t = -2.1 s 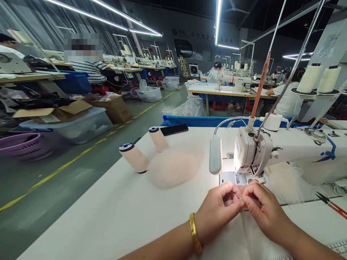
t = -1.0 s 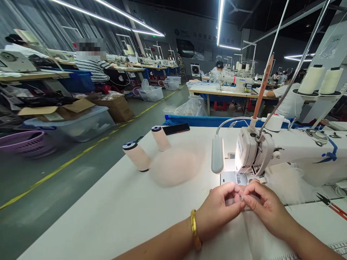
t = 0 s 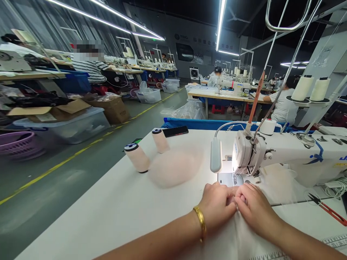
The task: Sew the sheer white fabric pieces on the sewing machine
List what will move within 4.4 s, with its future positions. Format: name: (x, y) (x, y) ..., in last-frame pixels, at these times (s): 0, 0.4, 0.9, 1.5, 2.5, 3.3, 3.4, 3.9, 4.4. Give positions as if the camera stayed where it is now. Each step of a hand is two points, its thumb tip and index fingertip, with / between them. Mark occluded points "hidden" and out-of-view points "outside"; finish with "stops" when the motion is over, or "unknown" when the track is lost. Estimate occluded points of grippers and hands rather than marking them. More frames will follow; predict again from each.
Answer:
sheer white fabric piece: (240, 220) (241, 213) (240, 206) (241, 202) (238, 189) (238, 198) (238, 200) (238, 196) (236, 192)
left hand: (232, 205)/(225, 209) (233, 198)/(234, 208) (234, 198)/(234, 206) (232, 197)/(234, 199) (228, 194)/(230, 196) (240, 201)/(233, 211) (240, 206)/(234, 216) (236, 201)/(235, 210) (232, 191)/(235, 198)
right hand: (241, 196)/(242, 205) (241, 190)/(242, 195) (244, 193)/(236, 198) (245, 188)/(237, 188) (246, 189)/(243, 196) (245, 197)/(245, 208) (242, 206)/(247, 217) (242, 201)/(249, 211) (240, 198)/(237, 194)

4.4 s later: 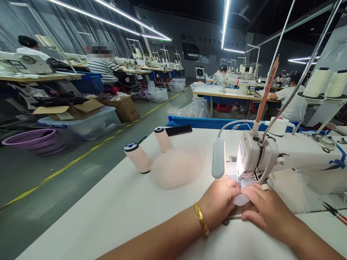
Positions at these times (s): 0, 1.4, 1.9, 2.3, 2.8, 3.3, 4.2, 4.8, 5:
sheer white fabric piece: (241, 197) (242, 192) (241, 193) (240, 188) (239, 186) (242, 200) (242, 199) (242, 196) (241, 194)
left hand: (236, 196)/(240, 203) (234, 201)/(236, 210) (233, 202)/(232, 210) (235, 194)/(234, 202) (234, 194)/(233, 193) (230, 196)/(232, 202) (237, 203)/(239, 206) (237, 198)/(240, 203) (235, 194)/(238, 200)
right hand: (245, 204)/(242, 199) (256, 204)/(242, 203) (254, 202)/(241, 203) (256, 198)/(241, 195) (258, 195)/(242, 190) (259, 197)/(251, 203) (255, 205)/(244, 210) (255, 201)/(245, 205) (255, 200)/(242, 200)

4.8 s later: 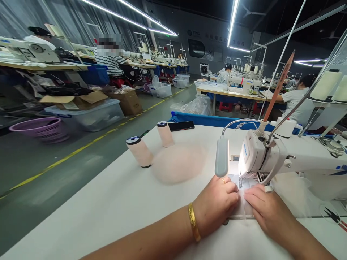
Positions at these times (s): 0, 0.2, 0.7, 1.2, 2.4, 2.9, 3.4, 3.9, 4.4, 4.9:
sheer white fabric piece: (242, 196) (242, 195) (245, 191) (243, 191) (240, 186) (238, 180) (235, 180) (224, 209) (225, 216) (227, 208)
left hand: (237, 198)/(240, 203) (235, 194)/(238, 200) (237, 218)/(241, 206) (240, 209)/(243, 220) (235, 201)/(240, 208) unknown
right hand: (256, 202)/(245, 206) (256, 202)/(242, 200) (250, 201)/(250, 211) (248, 213)/(252, 223) (252, 201)/(244, 204) (253, 193)/(243, 188) (253, 196)/(241, 193) (228, 233)/(218, 219) (230, 229)/(227, 227) (243, 220)/(243, 229)

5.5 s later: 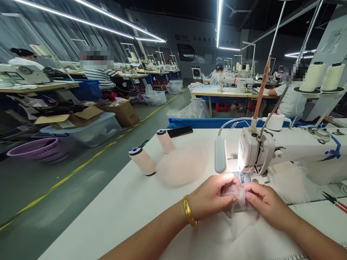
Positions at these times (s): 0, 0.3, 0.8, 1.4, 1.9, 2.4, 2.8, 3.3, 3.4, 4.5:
sheer white fabric piece: (239, 202) (241, 204) (238, 206) (240, 211) (243, 205) (239, 206) (238, 204) (238, 204) (238, 205) (242, 206)
left hand: (234, 199)/(239, 194) (236, 199)/(240, 195) (234, 197)/(230, 201) (230, 202)/(231, 201) (231, 198)/(236, 199) (234, 208)/(233, 201) (240, 201)/(237, 197) (239, 197)/(237, 198) (242, 195)/(239, 198) (246, 200)/(239, 199)
right hand: (244, 193)/(243, 199) (239, 201)/(243, 203) (242, 198)/(242, 197) (245, 201)/(247, 207) (256, 236)/(262, 242) (246, 202)/(244, 199) (240, 210)/(245, 201) (247, 198)/(248, 202) (244, 200)/(246, 199) (248, 194)/(251, 202)

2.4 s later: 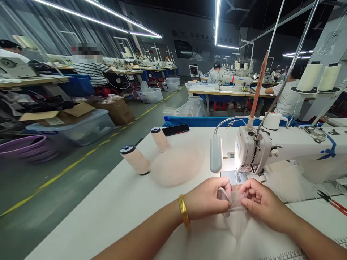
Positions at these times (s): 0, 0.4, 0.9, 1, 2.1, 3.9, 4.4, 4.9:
sheer white fabric piece: (235, 206) (234, 203) (234, 204) (234, 204) (238, 206) (242, 198) (241, 195) (239, 195)
left hand: (230, 207)/(229, 200) (236, 201)/(233, 196) (235, 197)/(233, 197) (238, 195)/(235, 198) (242, 200)/(235, 198) unknown
right hand: (242, 201)/(240, 198) (235, 210)/(241, 200) (243, 197)/(244, 201) (240, 199)/(242, 199) (245, 193)/(247, 201) (249, 188)/(244, 195) (250, 185)/(241, 186) (249, 197)/(241, 202)

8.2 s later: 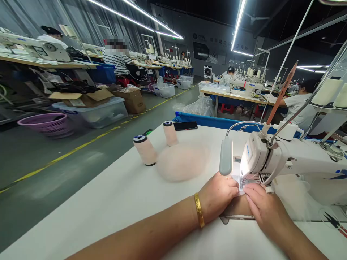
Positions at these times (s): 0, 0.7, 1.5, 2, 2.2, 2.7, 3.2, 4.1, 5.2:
sheer white fabric piece: (241, 188) (241, 188) (241, 192) (243, 196) (243, 197) (242, 195) (242, 191) (241, 185) (218, 213)
left hand: (235, 191)/(236, 198) (234, 191)/(235, 198) (236, 199)/(229, 203) (238, 201)/(239, 206) (239, 201)/(242, 205) (238, 203)/(240, 207) (238, 197)/(241, 203) (233, 189)/(236, 196) (207, 204)/(215, 205)
right hand: (252, 196)/(242, 194) (252, 195)/(242, 192) (255, 203)/(249, 208) (256, 207)/(243, 208) (255, 206)/(247, 212) (255, 205)/(243, 207) (257, 201)/(245, 202) (257, 199)/(243, 196) (226, 215)/(218, 188)

